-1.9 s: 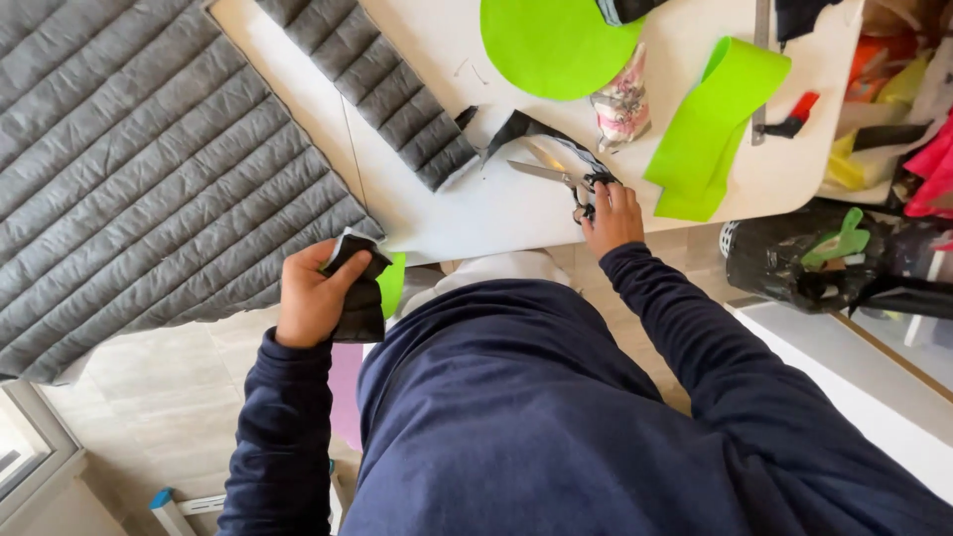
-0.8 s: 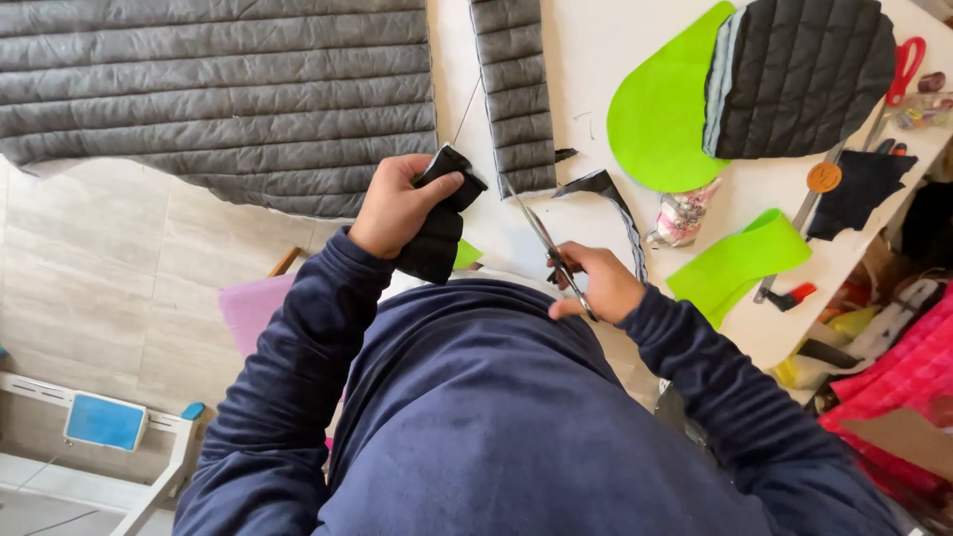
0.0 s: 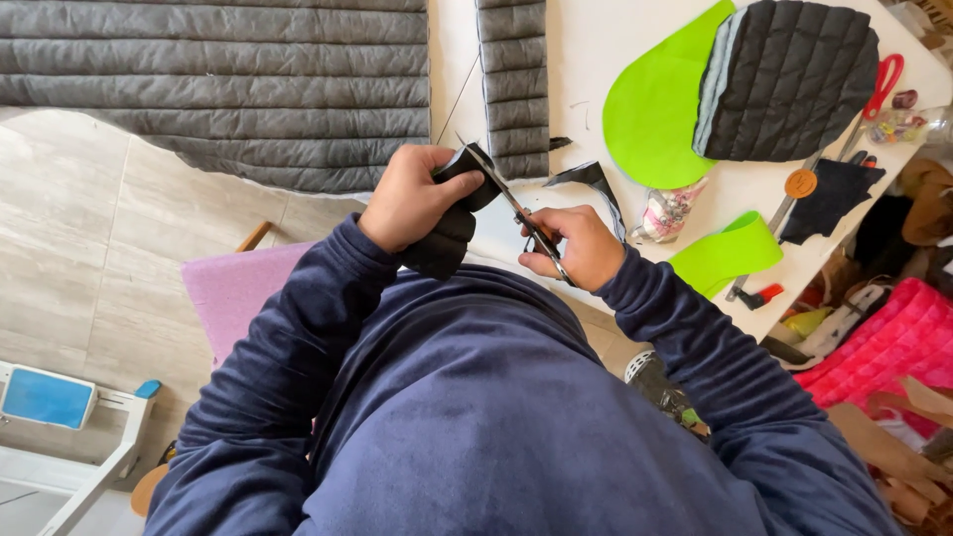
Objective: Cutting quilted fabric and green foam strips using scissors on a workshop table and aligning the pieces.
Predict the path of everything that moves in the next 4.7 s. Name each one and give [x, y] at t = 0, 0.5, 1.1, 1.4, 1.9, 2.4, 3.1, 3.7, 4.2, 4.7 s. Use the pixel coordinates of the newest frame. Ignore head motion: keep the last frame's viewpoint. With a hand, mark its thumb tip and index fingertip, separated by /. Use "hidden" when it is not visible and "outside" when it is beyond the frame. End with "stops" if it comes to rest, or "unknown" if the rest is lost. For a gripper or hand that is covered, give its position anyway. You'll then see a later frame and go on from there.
metal scissors with black handles: [521, 216] [525, 217] [541, 189] [606, 199] [608, 216] stops
narrow black quilted strip: [454, 213] [451, 213] [447, 215] [412, 184] [500, 196] [587, 131] [586, 112] stops
straight green foam strip: hidden hidden hidden hidden hidden [391, 127] [391, 3] [411, 20] [412, 48] [412, 48]
left hand: [476, 178]/[465, 189] [473, 182]/[467, 189] [470, 188]/[465, 193] [416, 138]/[410, 153] [516, 164]/[499, 180] [365, 111]/[369, 66] outside outside outside [318, 166]/[322, 168]
right hand: [520, 256]/[526, 236] [528, 248]/[533, 236] [529, 221]/[538, 211] [590, 230]/[614, 222] [545, 238]/[562, 204] [599, 99]/[619, 94] [417, 161]/[412, 171] [407, 170]/[403, 185] [542, 257]/[539, 261] [706, 273]/[701, 270]

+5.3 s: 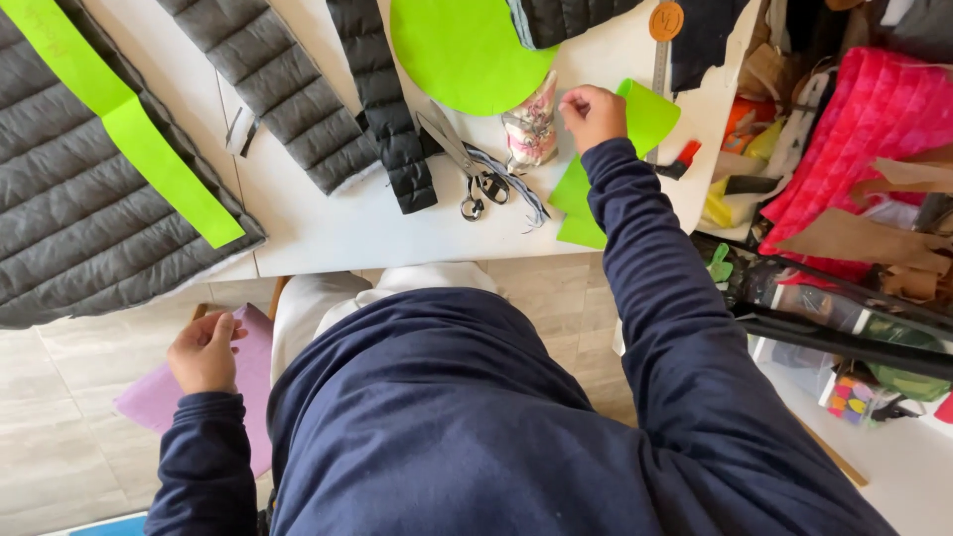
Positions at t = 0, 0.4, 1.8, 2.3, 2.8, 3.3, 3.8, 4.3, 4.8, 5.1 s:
narrow black quilted strip: [380, 89] [380, 89] outside [480, 15] stops
straight green foam strip: [116, 107] [116, 107] [116, 107] [116, 107] [116, 107] [174, 172] [198, 168] [217, 165] stops
wide gray quilted strip: [276, 82] [276, 82] outside outside stops
large gray quilted fabric sheet: [82, 186] [82, 186] [82, 186] [82, 186] [82, 186] [82, 186] [82, 186] [106, 263] stops
left hand: [228, 317]/[234, 318] [322, 257]/[304, 226] [351, 0]/outside [300, 287]/[291, 280] [229, 263]/[232, 273] [250, 239]/[247, 243] [271, 236]/[259, 240] [251, 232]/[259, 243] [270, 243]/[264, 247] [271, 244]/[267, 248]
right hand: [566, 108]/[563, 109] [486, 185]/[491, 170] outside [415, 94]/[418, 86] [395, 86]/[397, 85] [200, 229]/[206, 230] [250, 244]/[253, 242] [227, 226]/[227, 232] [234, 234]/[235, 237] [238, 234]/[237, 237]

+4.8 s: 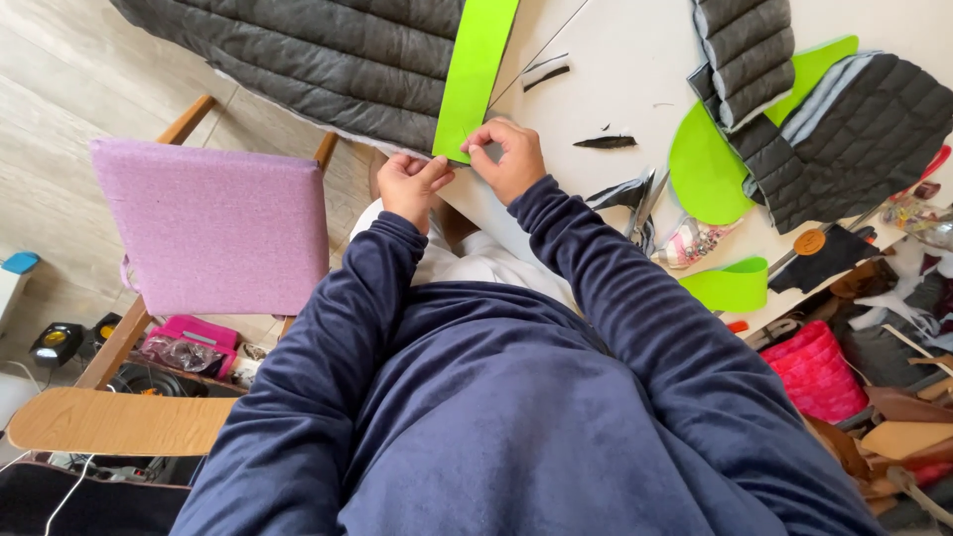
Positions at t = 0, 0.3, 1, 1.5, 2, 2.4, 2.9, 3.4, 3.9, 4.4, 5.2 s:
straight green foam strip: [475, 63] [470, 62] [470, 70] [470, 76] [471, 74] [477, 84] [474, 79] stops
large gray quilted fabric sheet: [313, 57] [308, 55] [311, 64] [314, 71] [307, 63] [318, 72] [318, 69] [319, 74] [325, 74] [322, 73] [312, 70]
left hand: [447, 156]/[432, 152] [446, 158]/[432, 155] [442, 152]/[432, 157] [447, 152]/[436, 155] [449, 150]/[428, 163] [459, 156]/[438, 155] [441, 137]/[434, 156] [448, 144]/[428, 171] [449, 143]/[426, 175] [451, 146]/[421, 178] [439, 154]/[434, 163]
right hand: [471, 145]/[470, 150] [467, 146]/[468, 148] [487, 93]/[477, 99] [495, 23]/[488, 24] [490, 101]/[490, 101] [485, 148]/[486, 155] [474, 134]/[473, 137] [479, 127]/[485, 133] [463, 123]/[472, 130] [465, 115]/[472, 121] [465, 126]/[459, 122]

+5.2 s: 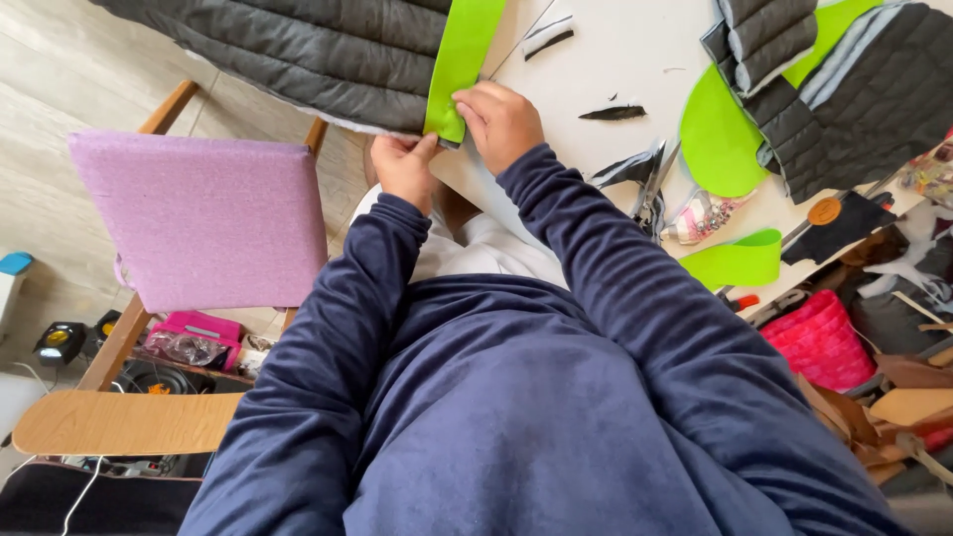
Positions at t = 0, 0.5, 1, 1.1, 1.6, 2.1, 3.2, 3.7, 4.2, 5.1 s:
straight green foam strip: [466, 45] [471, 11] outside outside outside outside outside outside outside outside
large gray quilted fabric sheet: [298, 48] outside stops
left hand: [438, 133]/[432, 143] [451, 68]/[446, 33] outside outside outside outside outside outside outside outside
right hand: [464, 102]/[457, 97] [589, 132]/[590, 127] [557, 186]/[554, 183] [590, 164]/[592, 157] [696, 52]/[699, 66] [709, 76]/[710, 70] [482, 95]/[490, 98] [469, 103]/[476, 99] [461, 70]/[468, 63] [457, 69]/[468, 58]

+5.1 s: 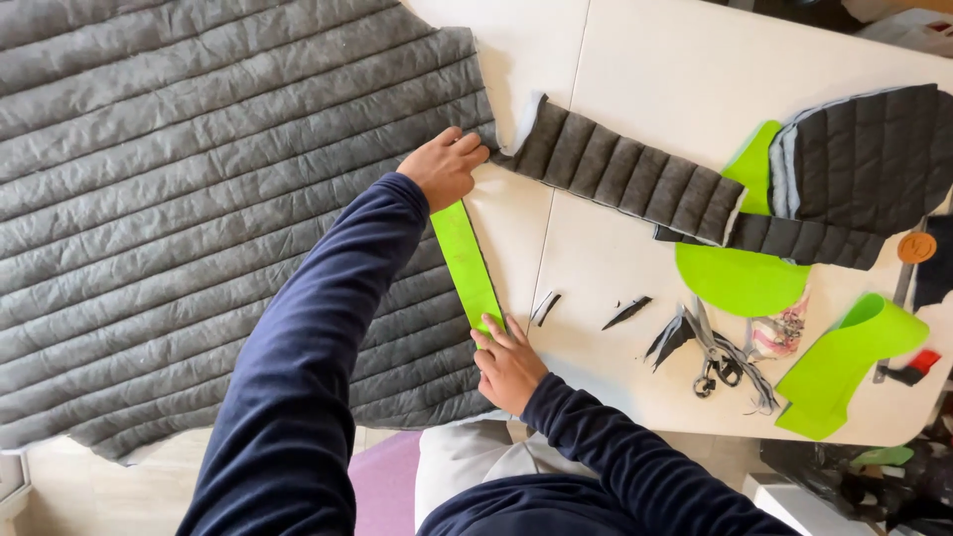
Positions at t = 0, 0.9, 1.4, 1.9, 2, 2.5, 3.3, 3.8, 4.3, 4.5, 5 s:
metal scissors with black handles: [710, 350] [710, 350] [710, 350] [710, 350] [710, 350] [710, 350] [710, 350] [710, 350] [712, 345] [708, 338] [731, 347]
straight green foam strip: [469, 271] [469, 271] [469, 271] [445, 211] [444, 210] [453, 205] [471, 202] [475, 473] stops
left hand: [472, 170]/[461, 182] [448, 175]/[450, 183] [446, 173]/[438, 186] [441, 172]/[441, 186] [440, 178]/[439, 190] [440, 190]/[448, 201] [446, 180]/[450, 194] [457, 315]/[441, 290] [529, 338]/[496, 308] [528, 349]/[505, 305] [504, 340]/[505, 307]
right hand: [482, 372]/[485, 363] [462, 215]/[459, 214] [460, 220]/[458, 222] [457, 219]/[454, 223] [456, 218]/[452, 220] [457, 220]/[453, 230] [445, 213]/[453, 211] [708, 383]/[734, 359] [704, 385]/[726, 352] [708, 377]/[723, 355] [748, 386]/[740, 352]

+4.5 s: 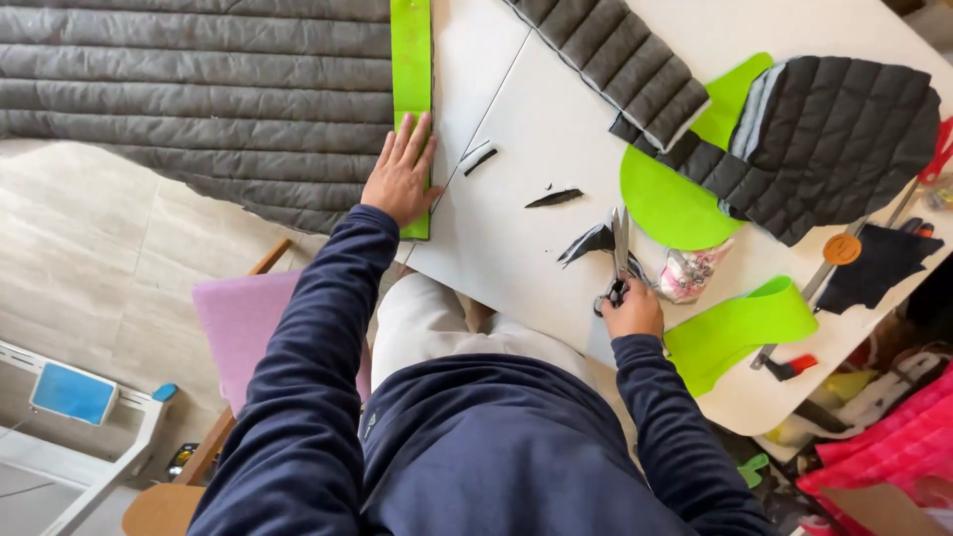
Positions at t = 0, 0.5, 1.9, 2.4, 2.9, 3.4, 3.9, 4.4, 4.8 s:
metal scissors with black handles: [619, 268] [634, 276] [405, 296] [397, 264] [397, 261] [398, 263] [390, 247] [396, 236] [399, 232]
large gray quilted fabric sheet: [209, 89] [209, 89] [201, 136] [213, 141] [222, 153] stops
left hand: [444, 193]/[436, 134] [423, 170]/[435, 134] [387, 226]/[369, 227] [391, 239]/[377, 244] [393, 239]/[377, 242] [391, 242]/[376, 242] [381, 233]/[366, 237] stops
right hand: [604, 303]/[625, 287] [633, 314]/[641, 284] [386, 327]/[400, 319] [374, 291]/[390, 285] [375, 287]/[392, 287] [385, 289]/[394, 292] [370, 279]/[390, 284] [372, 263]/[389, 268] [378, 263]/[392, 268]

